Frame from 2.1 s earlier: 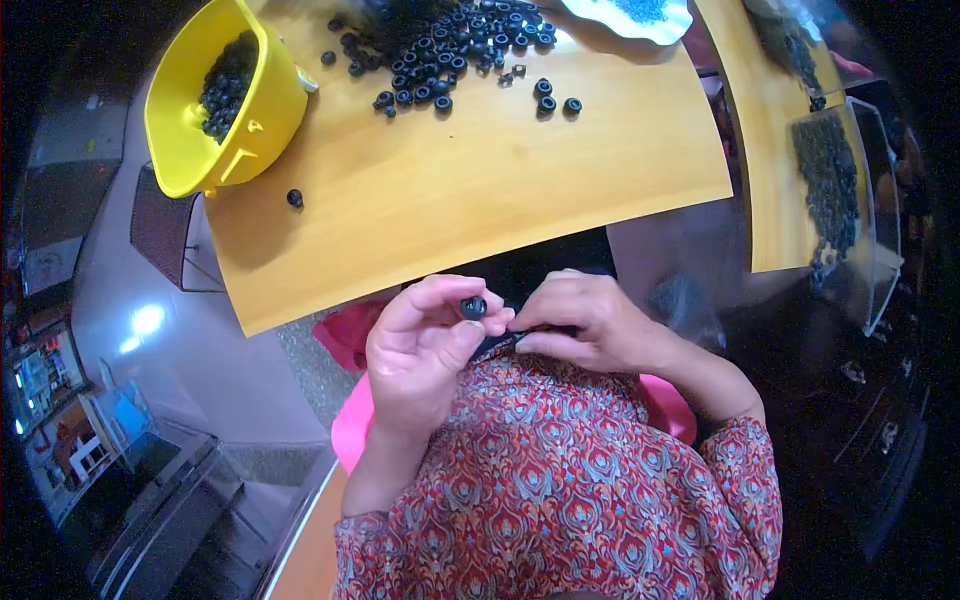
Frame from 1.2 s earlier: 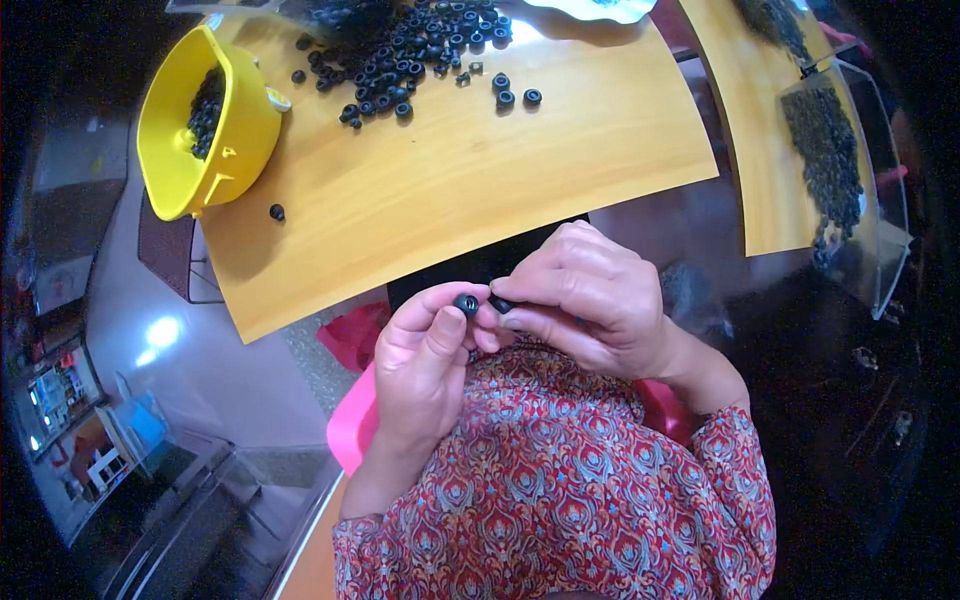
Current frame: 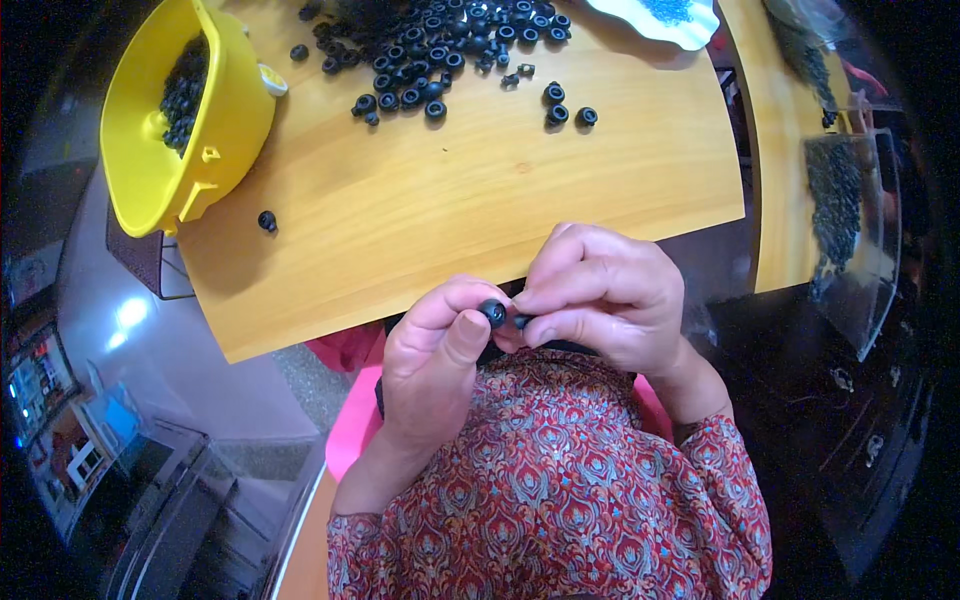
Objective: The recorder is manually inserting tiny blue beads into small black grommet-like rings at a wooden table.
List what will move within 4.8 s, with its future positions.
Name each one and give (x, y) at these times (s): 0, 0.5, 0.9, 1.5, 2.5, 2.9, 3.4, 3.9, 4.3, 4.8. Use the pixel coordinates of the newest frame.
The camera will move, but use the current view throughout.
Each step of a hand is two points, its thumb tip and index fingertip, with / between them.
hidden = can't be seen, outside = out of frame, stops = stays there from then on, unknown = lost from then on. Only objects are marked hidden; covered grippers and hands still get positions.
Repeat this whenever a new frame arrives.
black grommet ring: (490, 312) (501, 305) (493, 300) (490, 298) (495, 306) (496, 307) (506, 322) (529, 340) (525, 324) (520, 303)
small black plastic insert: (521, 321) (524, 311) (523, 305) (530, 301) hidden hidden hidden hidden hidden hidden
left hand: (471, 314)/(503, 302) (482, 306)/(509, 292) (475, 303)/(502, 288) (467, 303)/(497, 282) (475, 310)/(506, 296) (491, 316)/(502, 294) (502, 328)/(506, 313) (521, 345)/(516, 327) (562, 390)/(554, 359) (515, 317)/(525, 286)
right hand: (528, 336)/(519, 306) (531, 328)/(526, 294) (530, 321)/(521, 285) (536, 319)/(532, 290) (540, 333)/(527, 307) (543, 326)/(523, 308) (536, 343)/(529, 320) (548, 379)/(501, 318) (576, 352)/(562, 341) (535, 327)/(521, 279)

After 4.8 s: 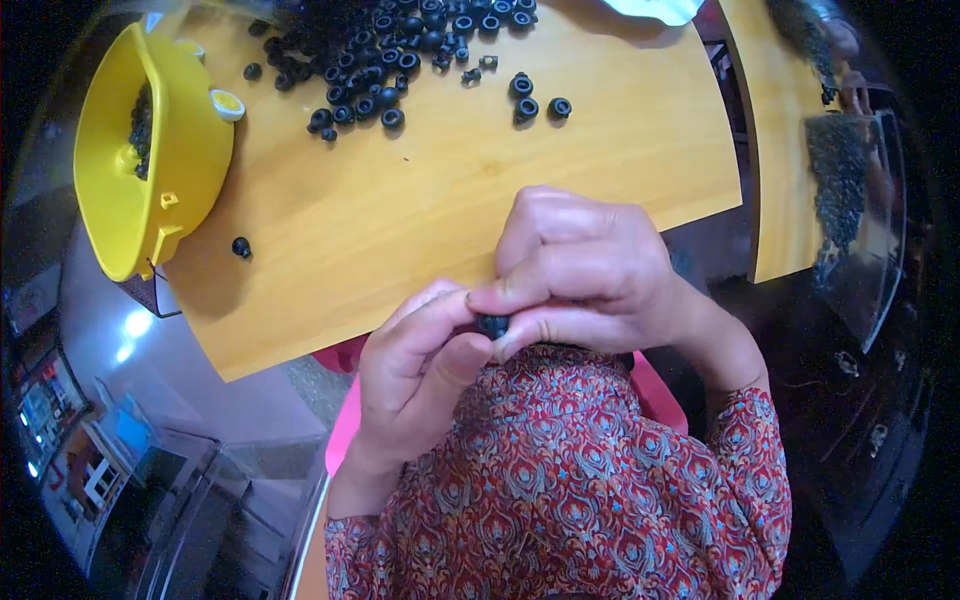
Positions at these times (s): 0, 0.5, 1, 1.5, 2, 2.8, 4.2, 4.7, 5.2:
black grommet ring: (492, 324) (504, 343) (460, 373) hidden hidden (444, 348) (451, 320) stops
left hand: (486, 341)/(500, 301) (514, 384)/(510, 327) (515, 369)/(496, 334) (498, 408)/(496, 393) (483, 397)/(467, 375) (474, 368)/(449, 324) (454, 338)/(443, 295) (467, 343)/(431, 290) (467, 341)/(432, 299)
right hand: (509, 349)/(490, 300) (522, 366)/(505, 312) (522, 366)/(490, 339) (518, 385)/(510, 372) (500, 402)/(468, 380) (472, 369)/(426, 337) (478, 328)/(477, 305) (474, 327)/(469, 310) (472, 326)/(460, 310)

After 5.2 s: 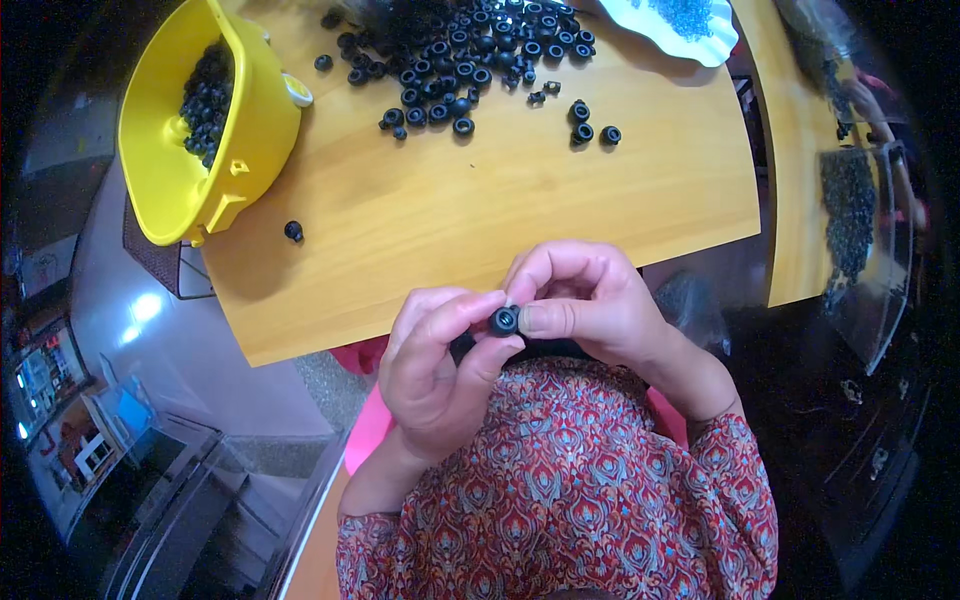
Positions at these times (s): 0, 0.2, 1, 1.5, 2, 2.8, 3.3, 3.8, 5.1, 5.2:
black grommet ring: (504, 319) (494, 320) (493, 311) (421, 209) hidden hidden hidden hidden hidden hidden
black grommet ring: hidden hidden hidden hidden hidden hidden (520, 206) (535, 289) (512, 327) (511, 327)
left hand: (516, 336)/(491, 293) (512, 336)/(489, 292) (489, 325)/(480, 295) (471, 316)/(469, 292) (458, 319)/(455, 298) (491, 338)/(491, 318) (455, 326)/(459, 303) (491, 325)/(495, 298) (509, 351)/(492, 306) (509, 349)/(491, 307)
right hand: (522, 322)/(512, 307) (522, 329)/(515, 308) (502, 331)/(482, 285) (441, 228)/(412, 189) (393, 30)/outside (495, 97)/(493, 74) (536, 215)/(503, 175) (546, 314)/(536, 256) (539, 336)/(529, 295) (541, 337)/(531, 296)

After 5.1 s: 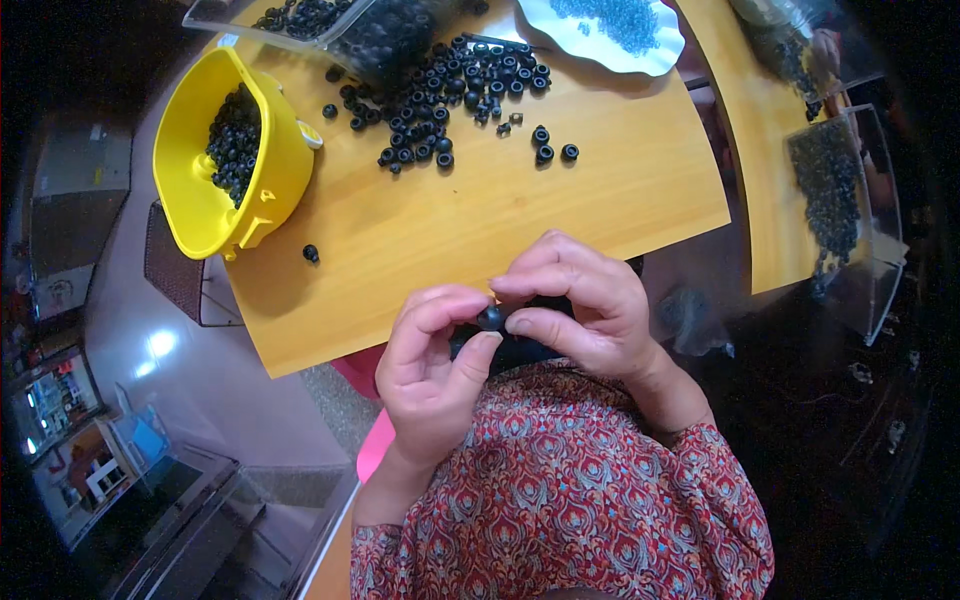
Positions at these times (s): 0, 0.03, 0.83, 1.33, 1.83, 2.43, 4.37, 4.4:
black grommet ring: (490, 316) (490, 317) (486, 314) (482, 315) (497, 319) (492, 290) (459, 259) (459, 258)
left hand: (492, 340)/(473, 300) (492, 339)/(472, 301) (499, 330)/(473, 293) (482, 329)/(473, 301) (484, 327)/(485, 297) (475, 292)/(488, 264) (436, 258)/(464, 249) (436, 257)/(465, 248)
right hand: (515, 324)/(501, 287) (516, 324)/(502, 287) (506, 304)/(480, 276) (507, 306)/(486, 284) (511, 329)/(489, 294) (506, 303)/(492, 262) (504, 115)/(491, 101) (503, 114)/(491, 100)

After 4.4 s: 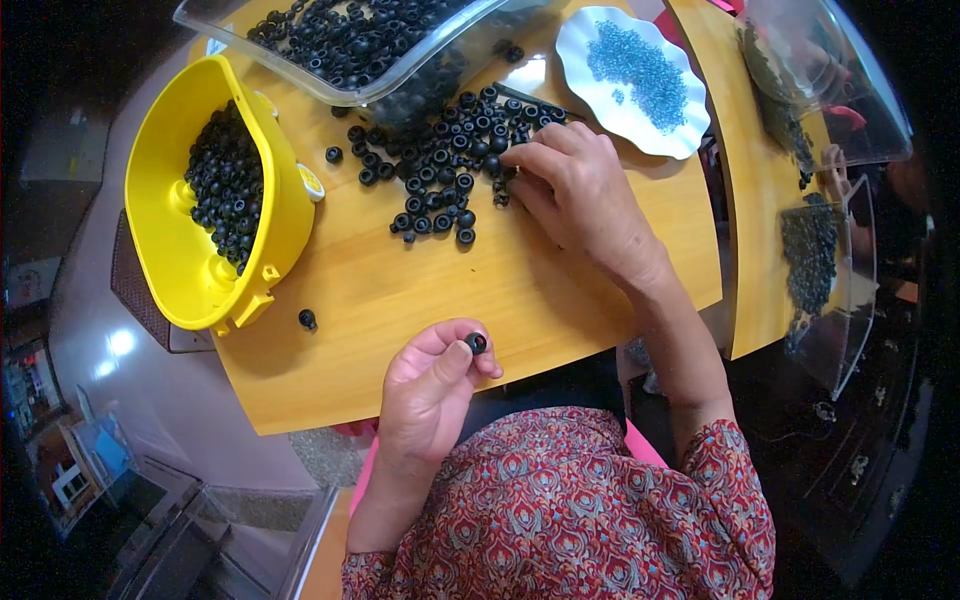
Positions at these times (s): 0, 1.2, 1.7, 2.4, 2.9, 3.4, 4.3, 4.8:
black grommet ring: (475, 343) (468, 354) (490, 387) (511, 407) (509, 407) (500, 403) (475, 355) (476, 339)
small black plastic insert: hidden (511, 276) (532, 369) (536, 407) (525, 414) (513, 410) hidden hidden
left hand: (455, 345)/(479, 330) (449, 360)/(470, 343) (469, 397)/(487, 372) (495, 417)/(509, 391) (495, 414)/(499, 388) (485, 406)/(498, 381) (461, 360)/(475, 346) (462, 343)/(474, 330)
right hand: (526, 183)/(517, 167) (523, 289)/(512, 259) (544, 378)/(520, 350) (540, 423)/(541, 397) (532, 419)/(533, 401) (530, 423)/(528, 401) (646, 109)/(645, 104) (617, 104)/(622, 99)

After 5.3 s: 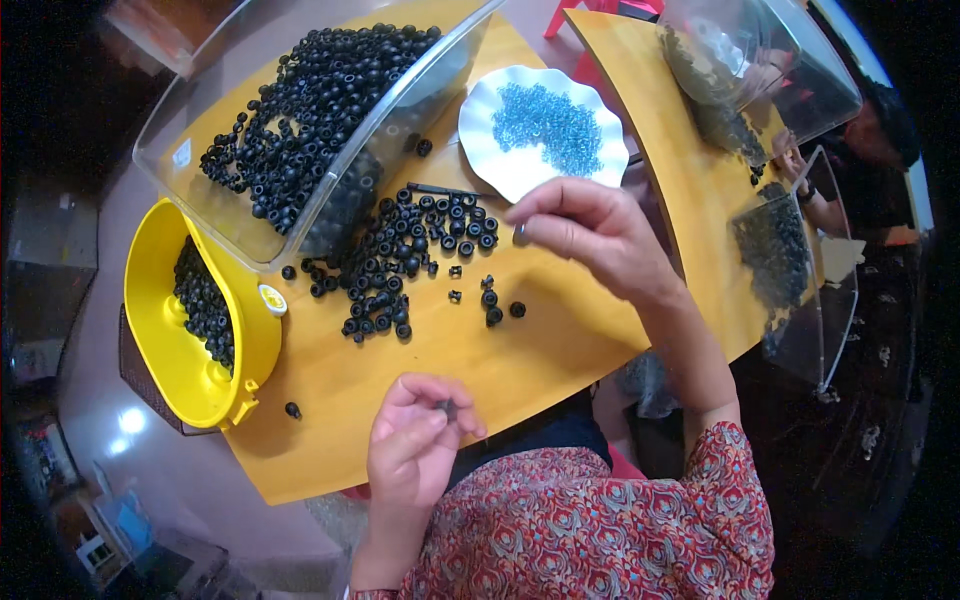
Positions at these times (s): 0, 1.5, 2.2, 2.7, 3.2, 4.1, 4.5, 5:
black grommet ring: (447, 409) hidden hidden hidden hidden (433, 425) stops
tiny translucent blue beads: (521, 231) (496, 409) (482, 402) (489, 399) (477, 394) stops
left hand: (435, 420)/(441, 392) (487, 411)/(487, 415) (475, 407)/(470, 396) (479, 406)/(462, 388) (467, 398)/(457, 384) (474, 405)/(462, 386) (469, 405)/(466, 397) (465, 400)/(462, 390)
right hand: (531, 231)/(514, 219) (528, 420)/(506, 393) (510, 402)/(494, 387) (511, 404)/(499, 394) (499, 396)/(488, 387) (491, 404)/(485, 384) (488, 409)/(482, 388) (488, 404)/(481, 380)

